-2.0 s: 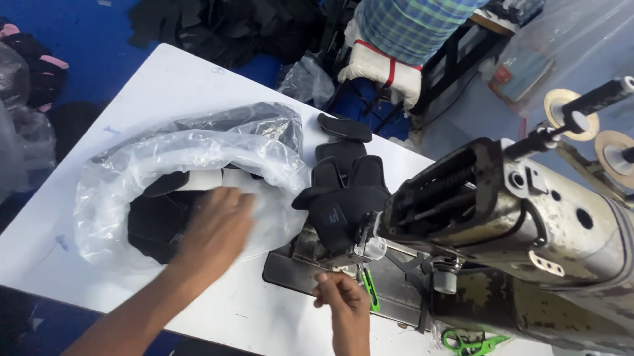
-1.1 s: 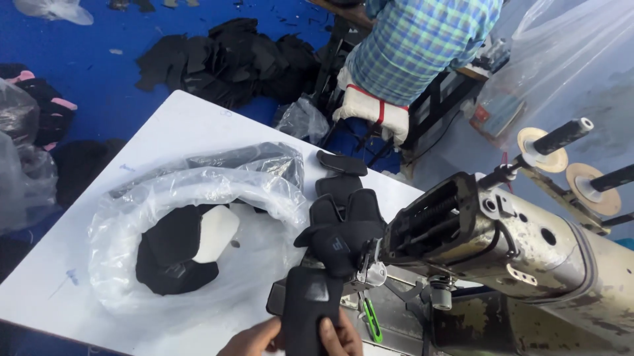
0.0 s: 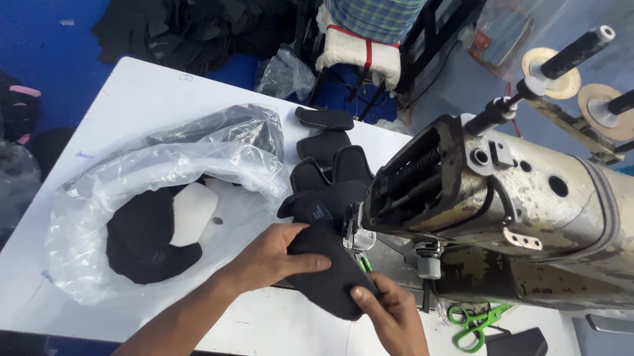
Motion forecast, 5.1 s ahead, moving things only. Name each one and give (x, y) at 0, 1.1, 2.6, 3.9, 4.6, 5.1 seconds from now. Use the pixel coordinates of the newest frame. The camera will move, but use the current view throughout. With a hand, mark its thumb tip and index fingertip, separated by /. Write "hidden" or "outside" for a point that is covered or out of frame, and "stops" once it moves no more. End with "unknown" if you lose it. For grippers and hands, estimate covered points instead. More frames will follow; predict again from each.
black padded fabric piece: (329, 271) (325, 228) (321, 246) (333, 214) stops
black padded fabric piece: (143, 225) (143, 225) (143, 225) (140, 221) (306, 299) (331, 271)
left hand: (326, 268)/(331, 253) (342, 211)/(346, 204) (312, 263)/(317, 263) (154, 243)/(141, 228) (302, 292)/(312, 266) (327, 255)/(330, 243)
right hand: (355, 288)/(349, 285) (334, 257)/(321, 264) (346, 269)/(340, 262) (306, 302)/(301, 302) (333, 318)/(334, 290) (356, 301)/(358, 279)

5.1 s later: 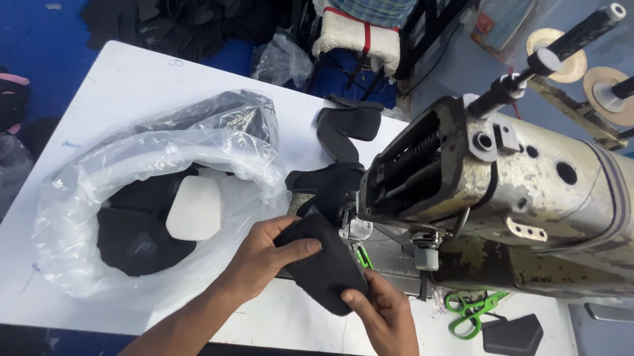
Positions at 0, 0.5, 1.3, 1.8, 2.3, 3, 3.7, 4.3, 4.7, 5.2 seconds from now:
black padded fabric piece: (322, 263) (328, 249) (323, 207) (298, 205) (302, 241) (316, 217) (332, 204) stops
white fabric piece: (194, 208) (194, 208) (194, 208) (194, 208) (194, 208) (194, 208) (200, 184) outside hidden hidden
black padded fabric piece: (134, 240) (134, 240) (134, 240) (134, 240) (134, 240) (134, 240) (134, 240) (134, 240) (154, 235) (190, 242)
left hand: (315, 247)/(320, 235) (328, 218)/(325, 217) (338, 177)/(338, 169) (295, 194)/(296, 182) (285, 255)/(293, 238) (308, 235)/(314, 223) (239, 195)/(219, 177) (59, 141)/(101, 139) (172, 257)/(130, 208) (207, 266)/(177, 213)
right hand: (347, 293)/(350, 271) (347, 271)/(342, 263) (324, 237)/(311, 245) (337, 237)/(323, 246) (341, 240)/(331, 242) (332, 256)/(324, 263) (306, 277)/(302, 280) (299, 285)/(301, 284) (294, 291)/(297, 289) (296, 285)/(301, 284)

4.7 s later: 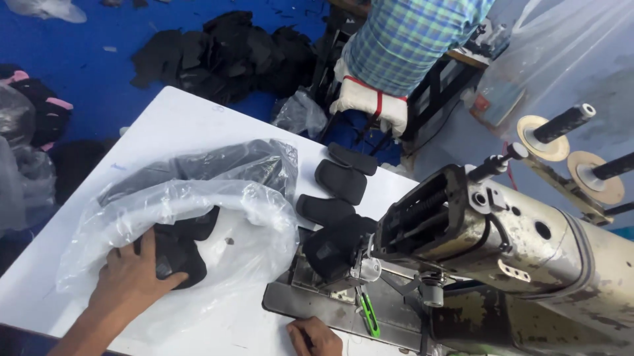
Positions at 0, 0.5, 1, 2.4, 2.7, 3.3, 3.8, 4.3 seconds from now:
black padded fabric piece: (173, 257) (206, 267) (196, 253) (337, 301) (342, 285) (336, 271) (338, 247) (325, 231)
left hand: (182, 281)/(151, 229) (214, 294)/(194, 238) (186, 267)/(178, 247) (336, 284)/(337, 280) (343, 261)/(343, 261) (340, 248)/(342, 245) (350, 229)/(353, 226) (328, 222)/(330, 211)
right hand: (292, 329)/(295, 327) (293, 323)/(299, 322) (304, 324)/(296, 328) (355, 321)/(349, 325) (358, 304)/(351, 304) (343, 292)/(327, 303) (331, 276)/(314, 281) (339, 270)/(325, 279)

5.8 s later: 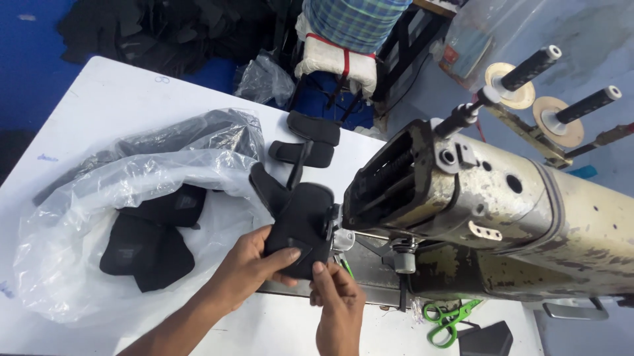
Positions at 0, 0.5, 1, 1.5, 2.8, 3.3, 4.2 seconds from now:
black padded fabric piece: (300, 230) (310, 216) stops
black padded fabric piece: (172, 206) (172, 206) (198, 241) (302, 285) (311, 250) (306, 222) (282, 236)
left hand: (296, 247)/(301, 242) (269, 218)/(266, 206) (183, 250)/(200, 235) (257, 264)/(280, 252) (315, 224)/(315, 223) (322, 202)/(320, 198) (267, 237)/(270, 226)
right hand: (319, 265)/(312, 273) (306, 290)/(299, 293) (302, 297)/(294, 299) (325, 300)/(322, 286) (323, 265)/(312, 279) (304, 248)/(289, 254) (318, 251)/(305, 259)

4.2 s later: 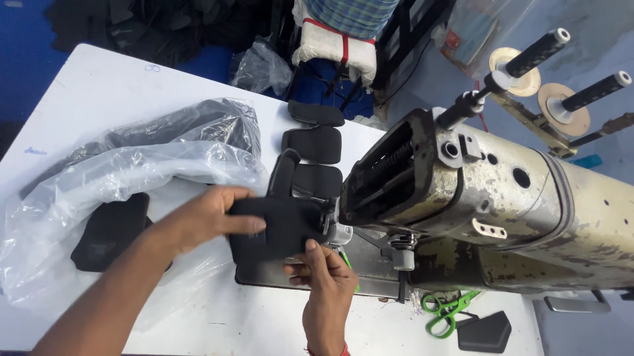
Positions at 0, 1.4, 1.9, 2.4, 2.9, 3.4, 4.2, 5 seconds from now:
black padded fabric piece: (277, 228) (306, 203) (312, 207) stops
black padded fabric piece: (109, 232) (109, 232) (127, 241) (253, 279) (299, 291) (312, 282) (305, 245) (303, 204)
left hand: (262, 230)/(266, 218) (296, 203)/(291, 191) (159, 256)/(103, 222) (234, 310)/(241, 253) (287, 296)/(296, 264) (306, 273)/(312, 257) (311, 222)/(305, 220) (311, 187)/(311, 177)
right hand: (314, 243)/(301, 252) (282, 269)/(279, 274) (284, 295)/(285, 299) (301, 302)/(284, 294) (326, 298)/(336, 268) (343, 294)/(328, 296) (317, 262)/(304, 274) (301, 236)/(282, 243)

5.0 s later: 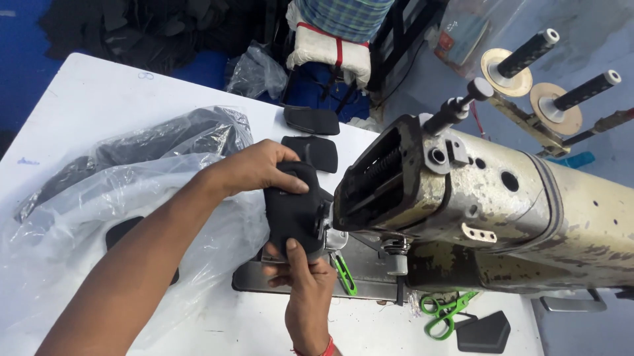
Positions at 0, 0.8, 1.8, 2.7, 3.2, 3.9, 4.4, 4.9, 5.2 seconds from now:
black padded fabric piece: (294, 211) (270, 261) (293, 227) (300, 221) (300, 221) (300, 221) (300, 221) (300, 221) hidden
black padded fabric piece: (134, 242) (134, 242) (134, 242) (146, 263) (279, 301) (289, 326) (301, 284) (300, 251) (299, 235)
left hand: (303, 193)/(303, 182) (259, 268)/(266, 257) (286, 250)/(287, 247) (163, 259)/(119, 232) outside/(269, 278) (283, 311)/(287, 297) (298, 267)/(300, 264) (303, 230)/(310, 227) (308, 217)/(312, 214)
right hand: (294, 242)/(275, 249) (309, 253)/(298, 255) (312, 264)/(307, 271) (286, 299)/(280, 302) (311, 302)/(311, 281) (329, 332)/(318, 299) (332, 297)/(322, 294) (319, 271)/(307, 279) (307, 260)/(288, 270)

